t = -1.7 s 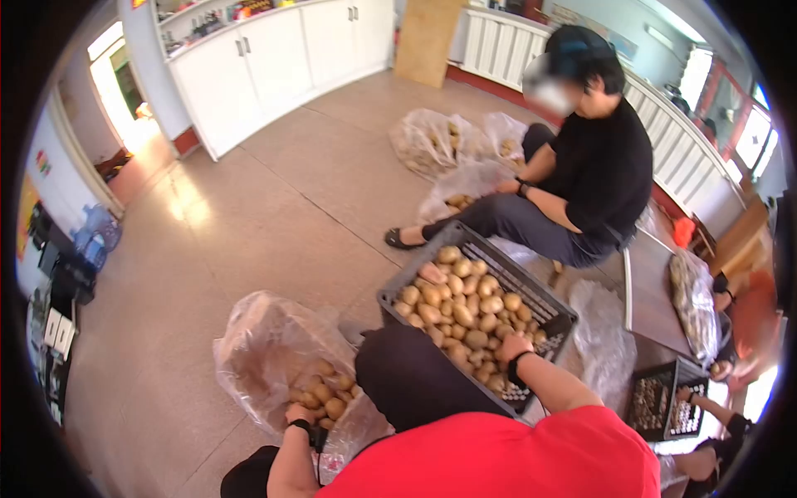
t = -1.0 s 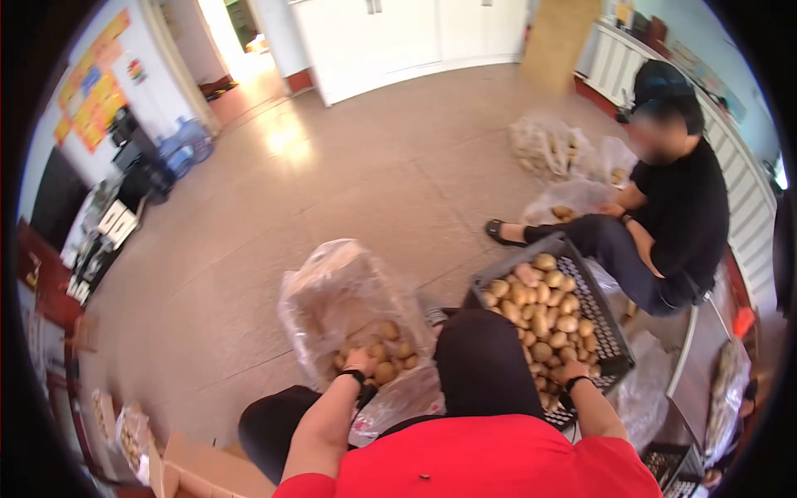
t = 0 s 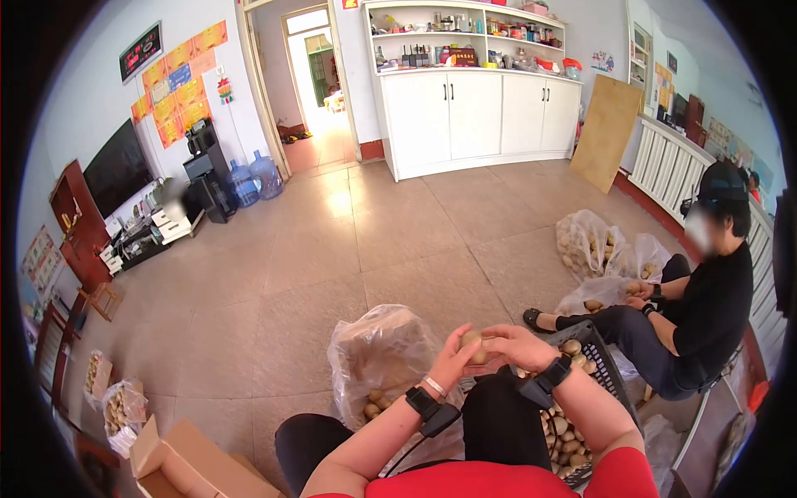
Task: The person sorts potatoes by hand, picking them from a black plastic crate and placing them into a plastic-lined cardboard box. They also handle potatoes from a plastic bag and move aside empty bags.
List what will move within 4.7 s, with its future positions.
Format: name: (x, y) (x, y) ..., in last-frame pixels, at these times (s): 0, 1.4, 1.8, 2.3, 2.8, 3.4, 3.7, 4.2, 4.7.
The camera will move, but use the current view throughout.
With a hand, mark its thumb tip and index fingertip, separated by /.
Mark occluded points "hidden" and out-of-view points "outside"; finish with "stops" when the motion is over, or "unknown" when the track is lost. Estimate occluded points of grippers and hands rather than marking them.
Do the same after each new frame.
oblong yellow-brown potato: hidden hidden hidden hidden hidden hidden hidden (571, 409) (472, 350)
left hand: (476, 341)/(473, 327) (424, 430)/(415, 417) (422, 425)/(413, 415) (398, 399)/(390, 389) (395, 398)/(392, 397) (428, 414)/(426, 408) (433, 419)/(430, 414) (444, 398)/(443, 391) (468, 334)/(487, 340)
right hand: (491, 339)/(484, 335) (545, 465)/(545, 467) (515, 461)/(516, 462) (549, 452)/(549, 453) (567, 444)/(575, 444) (559, 440)/(564, 435) (549, 446)/(563, 442) (563, 407)/(568, 412) (471, 347)/(477, 340)

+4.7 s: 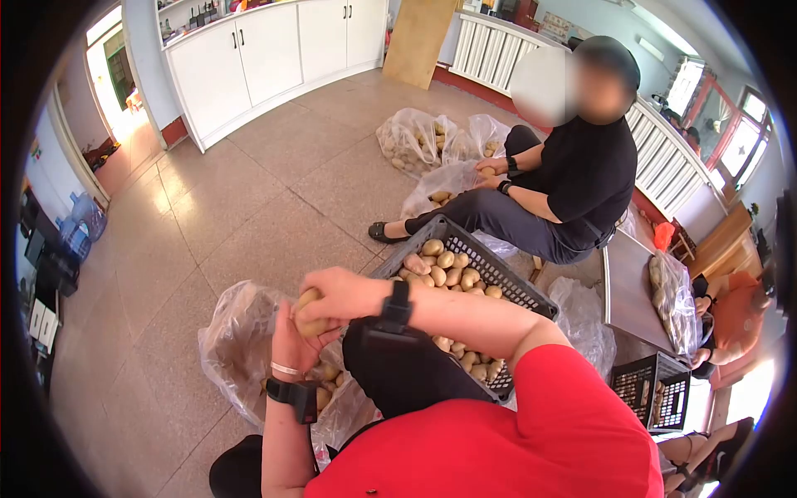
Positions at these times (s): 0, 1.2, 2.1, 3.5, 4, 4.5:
oblong yellow-brown potato: (309, 314) (295, 375) hidden hidden hidden hidden
left hand: (294, 298)/(321, 293) (304, 380)/(296, 377) (324, 385)/(320, 382) (330, 398)/(322, 387) stops
right hand: (302, 313)/(308, 300) (493, 333)/(505, 316) (435, 402)/(439, 393) (457, 364)/(463, 363) (475, 349)/(466, 341) (451, 318)/(444, 324)

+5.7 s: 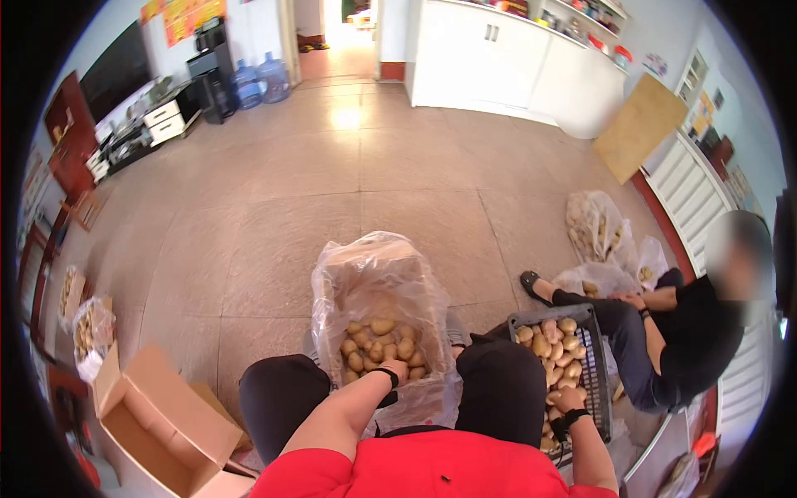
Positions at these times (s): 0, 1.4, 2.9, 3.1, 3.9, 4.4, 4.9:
left hand: (409, 376)/(405, 375) (375, 374)/(370, 361) (356, 374)/(360, 366) (366, 383)/(358, 375) (357, 384)/(356, 377) (373, 383)/(363, 373) (373, 384)/(363, 364)
right hand: (552, 393)/(559, 393) (543, 438)/(544, 437) (525, 447)/(533, 446) (524, 446)/(531, 445) (523, 447)/(530, 444) (522, 445)/(528, 444) (526, 440)/(530, 440)

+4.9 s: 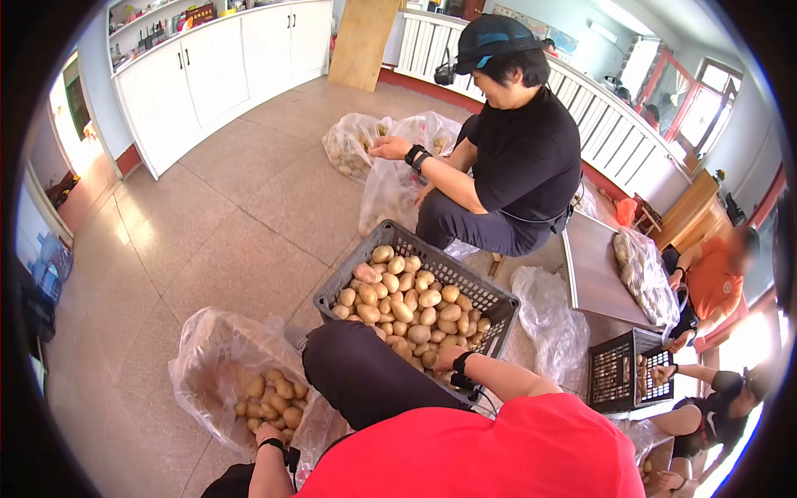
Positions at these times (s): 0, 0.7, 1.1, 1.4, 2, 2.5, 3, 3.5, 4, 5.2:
oval pale yellow potato: hidden (386, 312) (273, 307) (239, 349) hidden hidden hidden hidden hidden hidden
left hand: (290, 438)/(270, 430) (266, 358)/(265, 349) (259, 337)/(239, 313) (256, 348)/(237, 325) (297, 417)/(293, 410) (287, 404)/(282, 402) (290, 405)/(284, 400) (292, 412)/(288, 404) (268, 409)/(256, 405) (284, 370)/(283, 364)
right hand: (437, 372)/(444, 366) (383, 310)/(390, 313) (257, 302)/(274, 303) (236, 347)/(245, 345) (430, 350)/(435, 343) (441, 350)/(450, 334) (438, 346)/(448, 332) (454, 329)/(459, 316) (448, 324)/(460, 302) (377, 284)/(376, 289)

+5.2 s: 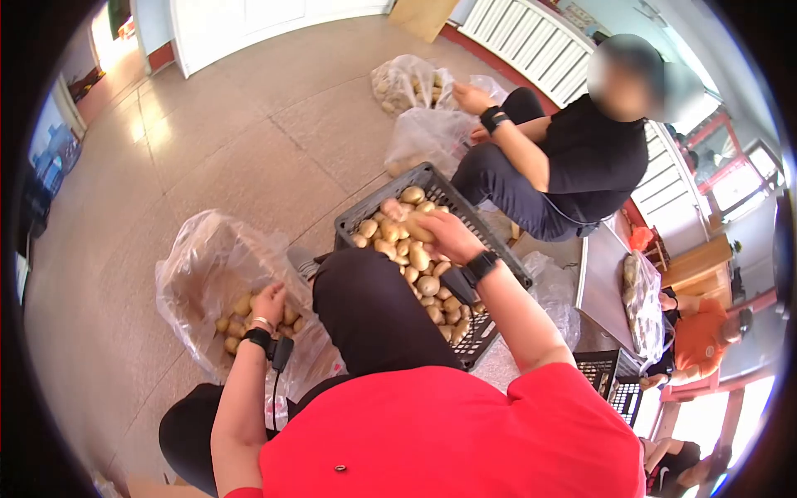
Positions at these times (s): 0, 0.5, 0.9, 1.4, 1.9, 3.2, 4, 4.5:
long golden potato: (420, 227) (274, 261) hidden hidden hidden hidden hidden hidden
plump yellow potato: hidden hidden hidden hidden hidden (478, 274) (268, 255) hidden
left hand: (283, 291)/(282, 284) (268, 241)/(270, 229) (244, 313)/(249, 309) (242, 332)/(237, 327) (241, 340)/(235, 339) (266, 297)/(267, 294) (283, 267)/(258, 241) (240, 318)/(236, 329)
right hand: (419, 219)/(413, 225) (293, 219)/(286, 211) (436, 247)/(440, 240) (479, 292)/(488, 274) (496, 280)/(500, 276) (490, 277)/(490, 275) (277, 231)/(270, 241) (439, 288)/(438, 283)

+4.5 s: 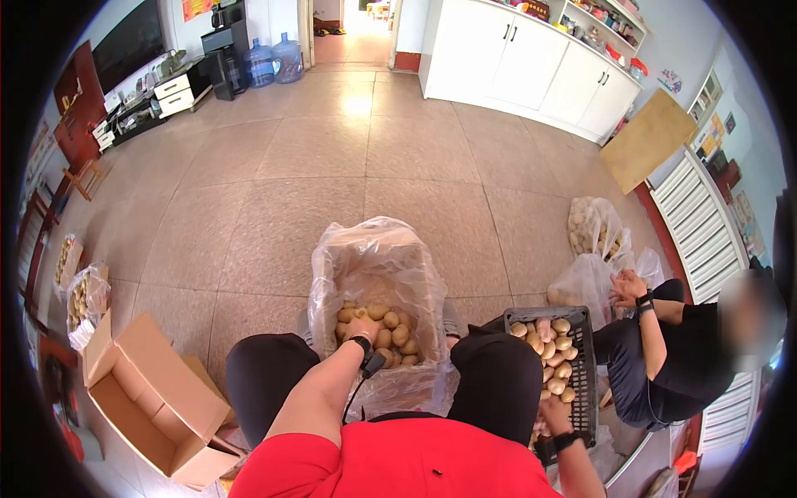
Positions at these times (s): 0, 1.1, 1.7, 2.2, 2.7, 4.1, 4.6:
left hand: (380, 320)/(367, 323) (352, 327)/(343, 324) (375, 341)/(366, 333) (454, 211)/(449, 218) (466, 489)/(468, 483) (515, 427)/(425, 456) (454, 460)/(445, 491)
right hand: (539, 406)/(539, 402) (499, 453)/(501, 448) (503, 452)/(504, 450) (507, 451)/(505, 450) (496, 451)/(496, 449) (521, 451)/(525, 445) (517, 454)/(520, 450)

